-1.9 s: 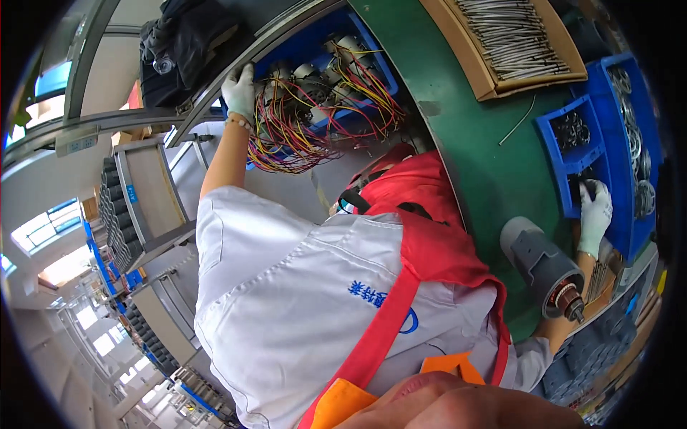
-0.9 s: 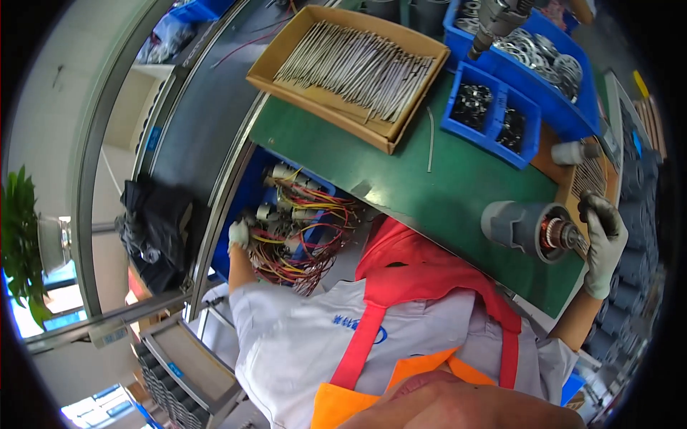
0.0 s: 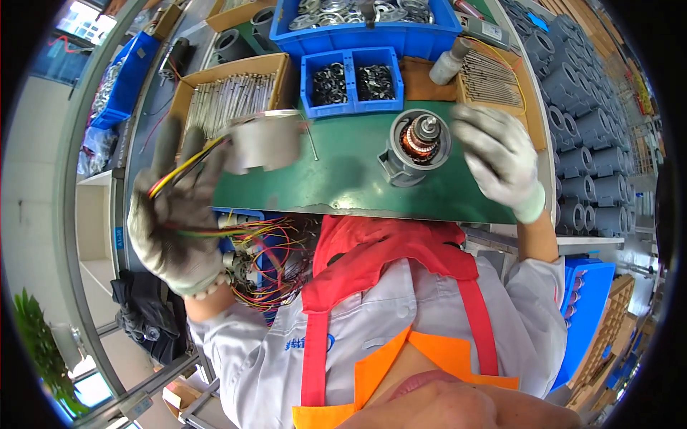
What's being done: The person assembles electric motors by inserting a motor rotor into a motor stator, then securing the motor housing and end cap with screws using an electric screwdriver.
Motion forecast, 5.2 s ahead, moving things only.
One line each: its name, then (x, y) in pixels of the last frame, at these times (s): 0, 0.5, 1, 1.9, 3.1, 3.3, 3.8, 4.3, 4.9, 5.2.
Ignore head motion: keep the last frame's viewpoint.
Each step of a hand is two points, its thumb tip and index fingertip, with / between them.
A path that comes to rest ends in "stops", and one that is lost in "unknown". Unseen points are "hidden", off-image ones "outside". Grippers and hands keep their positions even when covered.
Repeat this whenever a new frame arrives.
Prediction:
perforated end cap with coloured wires: (264, 142) (525, 175) (494, 178) (471, 104) (431, 135) (424, 131) stops
long steel screw: hidden hidden hidden hidden hidden hidden hidden hidden (342, 34) (412, 62)
long steel screw: hidden hidden hidden hidden hidden hidden hidden hidden (504, 102) (527, 139)
left hand: (129, 201)/(154, 172) (383, 298)/(406, 263) (443, 171)/(476, 158) (419, 162)/(418, 119) (347, 113)/(328, 73) (255, 110)/(248, 110) (257, 115)/(240, 123) (232, 107)/(226, 116) (331, 30)/(350, 3) (395, 39)/(406, 19)
right hand: (471, 151)/(456, 125) (535, 252)/(533, 115) (474, 234)/(531, 134) (465, 155)/(483, 75) (437, 192)/(435, 109) (460, 171)/(487, 76) (562, 101)/(563, 82) (485, 107)/(487, 104) (527, 85)/(524, 79) (595, 145)/(589, 119)

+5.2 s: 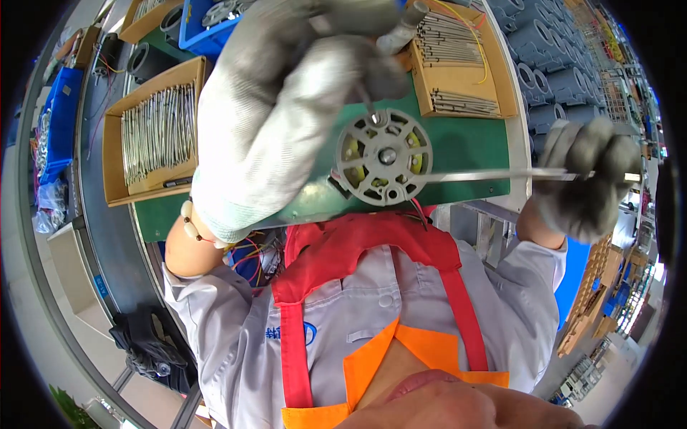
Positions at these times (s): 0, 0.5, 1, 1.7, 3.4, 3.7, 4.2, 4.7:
grey motor body with rotor fitted: (376, 163) (376, 163) (376, 163) (376, 163) (393, 179) (379, 177) (374, 173) (385, 182)
perforated end cap with coloured wires: (384, 157) (384, 157) (384, 157) (384, 157) (390, 174) (398, 178) (384, 169) (393, 177)
long steel screw: (360, 91) (417, 87) (430, 111) (419, 102) (381, 121) (383, 118) (390, 121) (396, 123)
long steel screw: (521, 175) (479, 227) (437, 201) hidden (408, 202) (405, 211) (375, 182) (387, 196)
left hand: (326, 59)/(342, 8) (384, 119)/(394, 110) (385, 138)/(396, 120) (370, 125)/(380, 111) (380, 141)/(392, 116) (384, 242)/(393, 112) (381, 226)/(378, 100) (389, 225)/(386, 109)
right hand: (605, 200)/(606, 170) (471, 243)/(463, 224) (415, 223)/(413, 200) (429, 229)/(413, 196) (420, 170)/(398, 52) (404, 158)/(388, 110) (415, 175)/(397, 120) (414, 180)/(397, 127)

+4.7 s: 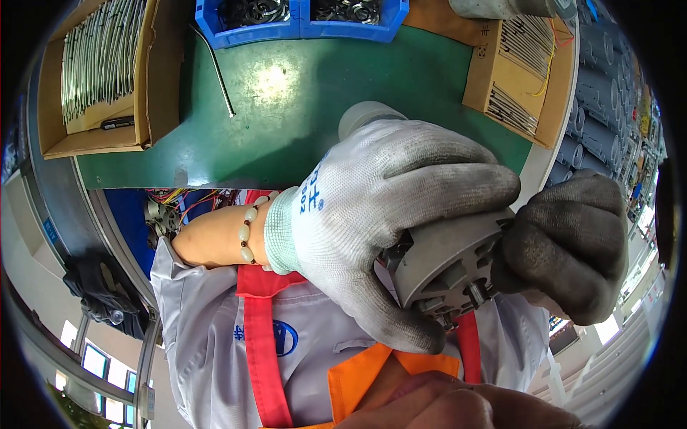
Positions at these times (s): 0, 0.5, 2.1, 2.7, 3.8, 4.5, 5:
grey motor body with rotor fitted: (424, 234) (414, 218) (411, 248) (420, 255) (431, 261) (408, 220) (393, 195)
perforated end cap with coloured wires: (453, 268) (450, 241) (446, 200) (448, 202) (441, 210) (395, 180) (366, 162)
long steel screw: (501, 209) (495, 196) (466, 133) (463, 142) hidden hidden hidden
long steel screw: (449, 324) (445, 298) (425, 219) (423, 221) (414, 227) (370, 202) (342, 186)
worn black electric screwdriver: hidden hidden (603, 31) hidden hidden outside hidden
left hand: (424, 322)/(501, 178) (414, 275)/(483, 154) (409, 225)/(447, 105) (424, 237)/(439, 92) (411, 267)/(390, 48) (294, 139)/(287, 45) (297, 210)/(340, 90)
right hand: (475, 280)/(513, 247) (515, 209)/(555, 116) unknown

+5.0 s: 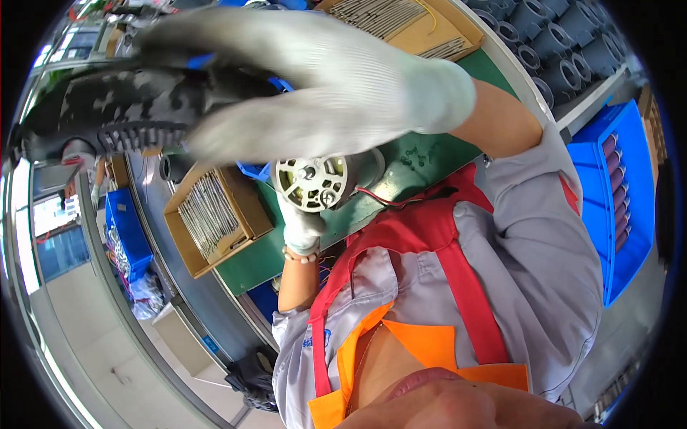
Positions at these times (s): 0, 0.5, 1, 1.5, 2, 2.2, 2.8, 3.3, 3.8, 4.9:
grey motor body with rotor fitted: (322, 180) (304, 204) (247, 308) (210, 327) (211, 314) (200, 306) stops
perforated end cap with coloured wires: (311, 177) (271, 216) (226, 323) (201, 322) (201, 294) (191, 290) stops
long steel screw: (327, 197) (287, 243) hidden hidden hidden hidden hidden hidden hidden hidden
worn black electric screwdriver: (129, 113) (125, 94) stops
round silver end cap: hidden hidden hidden hidden hidden hidden hidden hidden (347, 107) (345, 152)
left hand: (301, 216)/(294, 158) (311, 237)/(270, 172) (244, 328)/(227, 294) (212, 312)/(200, 327) (206, 295)/(200, 305) (211, 294)/(216, 290) (189, 336)/(184, 337) (228, 324)/(215, 330) (256, 174)/(249, 163) (294, 158)/(289, 148)
right hand: (217, 170)/(185, 79) (343, 179)/(311, 144) (302, 262)/(286, 256) (327, 150)/(290, 83) (321, 68)/(304, 41) (308, 75)/(294, 50) (325, 48)/(314, 37) (245, 66)/(254, 54) (347, 102)/(340, 93) (610, 136)/(608, 129)

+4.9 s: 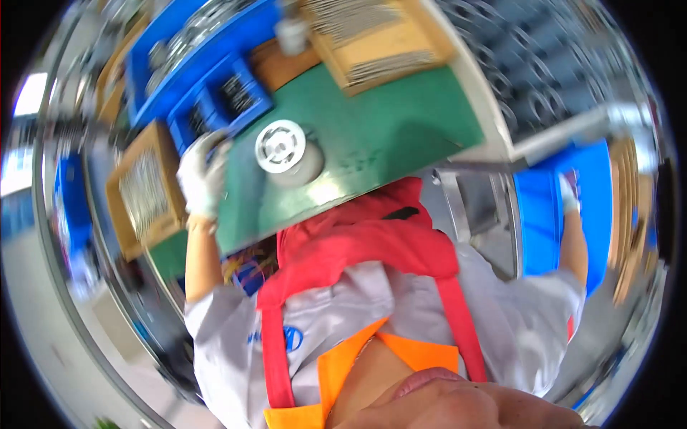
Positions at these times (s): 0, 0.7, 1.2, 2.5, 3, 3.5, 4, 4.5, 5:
round silver end cap: (280, 146) (294, 135) (297, 154) (302, 160) (298, 168) (294, 172) (306, 154) (297, 155) (289, 156)
red rotor with copper windings: hidden (564, 170) (572, 144) (390, 159) (273, 180) (271, 173) (304, 134) (290, 146) (277, 158)
stepped metal guide sleeve: (290, 29) (290, 29) (290, 29) (290, 29) (290, 29) (290, 29) (297, 24) (248, 111) (262, 133)
left hand: (224, 146)/(219, 134) (311, 161)/(277, 115) (324, 180)/(283, 134) (324, 184)/(285, 141) (322, 177)/(281, 137) (326, 177)/(278, 133) (329, 169)/(284, 130) (299, 161)/(295, 149) (310, 182)/(272, 135)
right hand: (541, 159)/(540, 153) (571, 169)/(570, 176) (567, 193)/(558, 171) (399, 157)/(399, 122) (300, 168)/(275, 141) (292, 167)/(273, 136) (296, 16)/outside (268, 153)/(245, 89) (486, 120)/(482, 105)

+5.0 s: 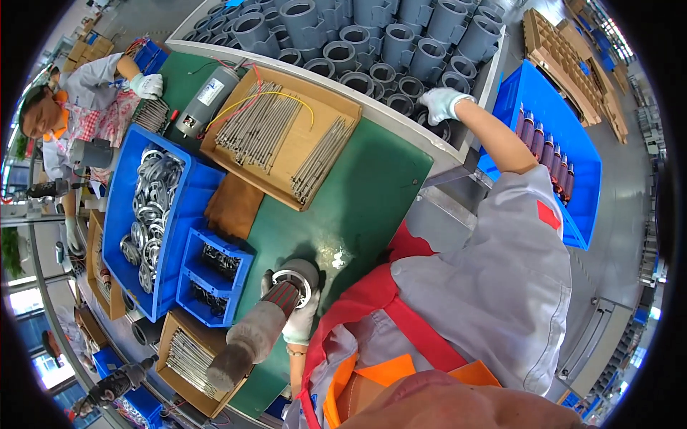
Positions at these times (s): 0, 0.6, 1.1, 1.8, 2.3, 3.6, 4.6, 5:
red rotor with copper windings: (281, 299) (284, 289) (284, 289) hidden hidden (325, 266) (328, 245) (295, 170)
stepped metal guide sleeve: (249, 341) (249, 341) (249, 341) hidden hidden hidden (212, 229) hidden
grey cylindrical stator housing: (435, 125) (430, 105) (366, 209) (212, 420) (260, 307) (332, 261) (329, 250) (303, 204)
left hand: (319, 292)/(272, 271) (343, 301)/(335, 288) (393, 240)/(335, 209) outside (295, 372)/(232, 328) (322, 290)/(273, 277) (314, 291)/(274, 279) (295, 389)/(288, 389)
right hand: (437, 122)/(425, 108) (440, 104)/(425, 88) (357, 217)/(371, 204) (288, 322)/(243, 285) (260, 380)/(209, 384) (310, 291)/(248, 265) (238, 255)/(208, 236) (240, 221)/(223, 230)

